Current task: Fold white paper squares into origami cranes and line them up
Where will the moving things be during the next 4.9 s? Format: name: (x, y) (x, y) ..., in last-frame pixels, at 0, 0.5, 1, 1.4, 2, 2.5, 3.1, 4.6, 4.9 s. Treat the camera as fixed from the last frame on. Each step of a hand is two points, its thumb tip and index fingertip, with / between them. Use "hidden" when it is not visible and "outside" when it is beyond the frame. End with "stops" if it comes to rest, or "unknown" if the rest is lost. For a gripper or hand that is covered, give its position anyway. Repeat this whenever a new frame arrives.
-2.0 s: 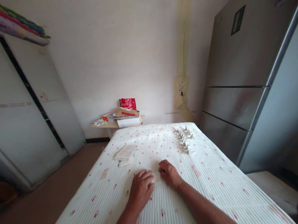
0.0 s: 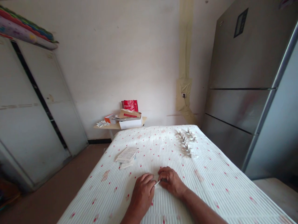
partly folded white paper square: (156, 181) (157, 181) (156, 181) (156, 182) (154, 183) (155, 182) (155, 184) (155, 185) (152, 185)
left hand: (152, 186)/(159, 183) (152, 185)/(158, 185) (149, 185)/(154, 188) (148, 185)/(153, 189) (147, 185)/(151, 188) (147, 183)/(152, 184) (146, 185)/(152, 186) (146, 187)/(152, 186) (140, 188)/(148, 183)
right hand: (162, 183)/(157, 183) (164, 183)/(157, 180) (169, 181)/(160, 176) (166, 180)/(159, 180) (164, 185)/(156, 182) (163, 180)/(156, 177) (165, 183)/(157, 181) (162, 184)/(156, 184) (161, 187)/(154, 185)

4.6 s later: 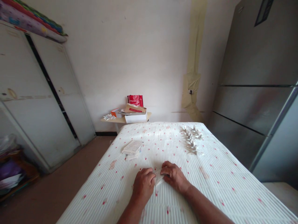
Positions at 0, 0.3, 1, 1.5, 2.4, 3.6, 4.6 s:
right hand: (166, 177)/(160, 177) (165, 180)/(159, 177) (165, 182)/(161, 181) (168, 181)/(162, 180) (164, 183)/(160, 184) (160, 179)/(159, 181) (160, 177)/(160, 181)

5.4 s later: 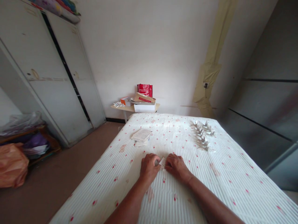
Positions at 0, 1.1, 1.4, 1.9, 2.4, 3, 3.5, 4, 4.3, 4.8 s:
left hand: (158, 165)/(160, 163) (160, 174)/(165, 173) (160, 174)/(165, 172) (160, 174)/(165, 173) (159, 174)/(165, 173) (158, 174)/(165, 172) (151, 171)/(158, 167) (154, 171)/(160, 164) (153, 171)/(160, 161) (162, 172)/(167, 169)
right hand: (168, 165)/(168, 169) (167, 166)/(167, 167) (168, 166)/(167, 167) (169, 165)/(168, 166) (171, 166)/(169, 166) (173, 168)/(168, 164) (172, 170)/(166, 166) (170, 165)/(169, 168) (170, 165)/(169, 168) (175, 167)/(170, 165)

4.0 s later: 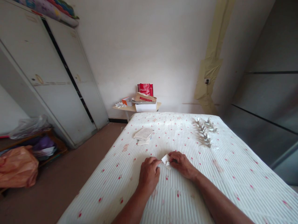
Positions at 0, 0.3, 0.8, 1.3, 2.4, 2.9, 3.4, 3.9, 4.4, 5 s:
partly folded white paper square: (166, 161) (166, 160) (169, 161) (170, 162) (172, 167) (176, 171) (173, 169) (173, 172) (174, 168) (173, 167)
left hand: (157, 169)/(162, 161) (156, 168)/(162, 159) (164, 169)/(170, 167) (166, 169)/(169, 171) (168, 163)/(170, 158) (170, 168)/(172, 161) (166, 170)/(172, 170) (165, 171)/(174, 170) (169, 171)/(172, 173) (168, 174)/(173, 176)
right hand: (173, 162)/(171, 165) (173, 162)/(171, 165) (178, 164)/(173, 162) (176, 170)/(171, 171) (176, 164)/(176, 165) (174, 163)/(174, 164) (173, 164)/(172, 162) (180, 179)/(174, 175) (181, 176)/(177, 173) (178, 171)/(175, 172)

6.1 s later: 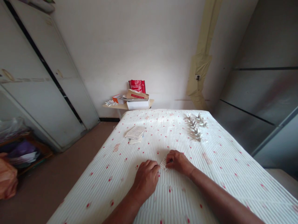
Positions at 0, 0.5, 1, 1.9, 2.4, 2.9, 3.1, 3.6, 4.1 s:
left hand: (157, 172)/(162, 172) (158, 169)/(163, 166) (159, 166)/(163, 166) (160, 167)/(162, 167) (160, 168)/(162, 168) (160, 167)/(162, 167) (160, 166)/(162, 167) (159, 167)/(162, 168) (161, 179)/(170, 174)
right hand: (168, 165)/(168, 165) (170, 169)/(170, 171) (173, 172)/(170, 173) (169, 166)/(167, 166) (170, 164)/(168, 168) (170, 166)/(168, 167) (170, 167)/(168, 167) (169, 168)/(169, 168) (168, 169)/(167, 170)

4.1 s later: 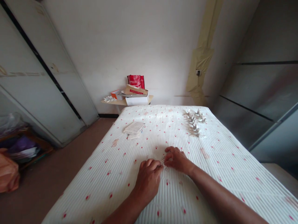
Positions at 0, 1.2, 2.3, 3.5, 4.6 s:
left hand: (159, 173)/(167, 169) (161, 173)/(166, 171) (161, 174)/(166, 171) (170, 175)/(166, 171) (160, 171)/(164, 167)
right hand: (166, 164)/(165, 164) (167, 162)/(166, 164) (169, 165)/(168, 158) (170, 156)/(166, 158) (169, 164)/(166, 165)

